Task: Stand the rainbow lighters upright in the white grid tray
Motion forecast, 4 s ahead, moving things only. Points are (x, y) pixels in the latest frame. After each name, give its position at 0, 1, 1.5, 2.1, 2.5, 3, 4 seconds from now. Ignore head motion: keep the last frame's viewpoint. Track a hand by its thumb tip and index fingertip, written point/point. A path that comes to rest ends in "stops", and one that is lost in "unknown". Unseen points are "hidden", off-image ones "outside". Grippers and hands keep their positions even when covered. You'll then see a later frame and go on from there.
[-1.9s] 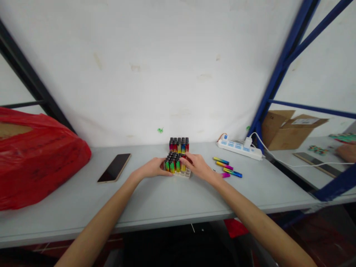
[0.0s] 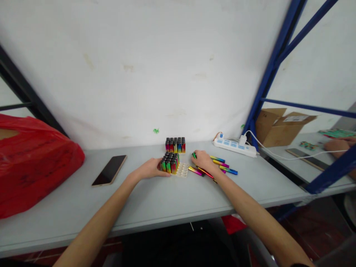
green and gold lighter: (195, 156) (194, 152) (183, 160) stops
blue and gold lighter: (218, 159) (218, 159) (218, 159) (218, 159) (210, 153) (200, 147) (191, 152)
right hand: (193, 157)/(194, 156) (188, 149)/(193, 158) (181, 156)/(184, 160) (181, 159)/(182, 161) (213, 155)/(211, 153) (197, 145)/(200, 144) (188, 149)/(189, 148)

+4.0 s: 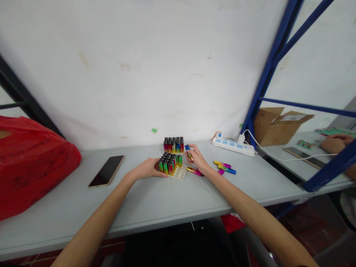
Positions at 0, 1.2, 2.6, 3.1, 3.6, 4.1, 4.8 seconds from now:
blue and gold lighter: (189, 152) hidden (178, 162) stops
silver and gold lighter: (204, 166) (204, 166) (204, 166) (204, 166) (204, 166) (204, 166) (192, 145)

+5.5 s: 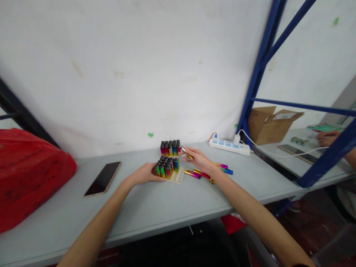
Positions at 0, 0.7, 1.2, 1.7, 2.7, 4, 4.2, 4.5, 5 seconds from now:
silver and gold lighter: (187, 153) (185, 152) (186, 155) (187, 155) (176, 168) stops
magenta and gold lighter: (192, 174) (192, 174) (192, 174) (192, 174) hidden (193, 173) (191, 163) (187, 154) (190, 153)
right hand: (185, 149)/(181, 150) (181, 152)/(184, 159) (181, 154)/(187, 161) (181, 153)/(187, 160) (173, 167)/(174, 163) (189, 176)/(188, 169) (188, 168)/(184, 163) (183, 154)/(186, 154) (185, 149)/(184, 150)

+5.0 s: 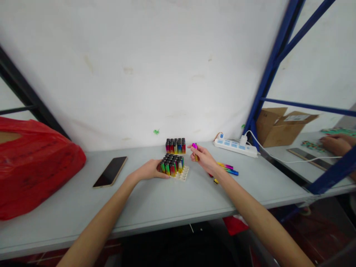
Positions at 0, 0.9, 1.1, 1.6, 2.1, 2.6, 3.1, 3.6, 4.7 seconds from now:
magenta and gold lighter: (195, 151) (192, 155) (190, 157) (181, 168) (179, 168) stops
magenta and gold lighter: (225, 165) (225, 165) (225, 165) (225, 165) (225, 165) (215, 162) (208, 161) (203, 159) (195, 147)
blue and gold lighter: (231, 171) (231, 171) (231, 171) (231, 171) (231, 171) (220, 168) (213, 165) (207, 163) (206, 164)
red and gold lighter: (210, 175) (210, 175) (210, 175) (210, 175) (210, 175) (210, 175) (200, 167) (196, 166) (196, 166)
magenta and gold lighter: (217, 180) (217, 180) (217, 180) (217, 180) (217, 180) (217, 179) (205, 173) (202, 171) (202, 171)
right hand: (191, 148)/(190, 148) (190, 146)/(189, 158) (188, 149)/(186, 155) (179, 167)/(181, 164) (175, 170)/(184, 172) (211, 169)/(210, 160) (202, 170)/(201, 158) (206, 158)/(205, 155) (191, 145)/(191, 149)

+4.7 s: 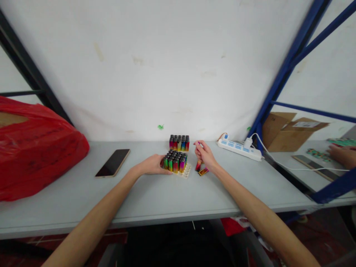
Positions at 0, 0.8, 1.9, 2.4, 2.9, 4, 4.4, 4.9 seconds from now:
magenta and gold lighter: (200, 145) (191, 158) (183, 162) stops
blue and gold lighter: (213, 162) (213, 162) (213, 162) (209, 162) (207, 152) (204, 150) (199, 153) (192, 158)
right hand: (196, 143)/(194, 147) (187, 156)/(190, 161) (176, 170)/(185, 174) (201, 155)/(202, 156) (203, 154)/(203, 153) (197, 148)/(202, 157) (193, 150)/(196, 158) (190, 157)/(193, 162)

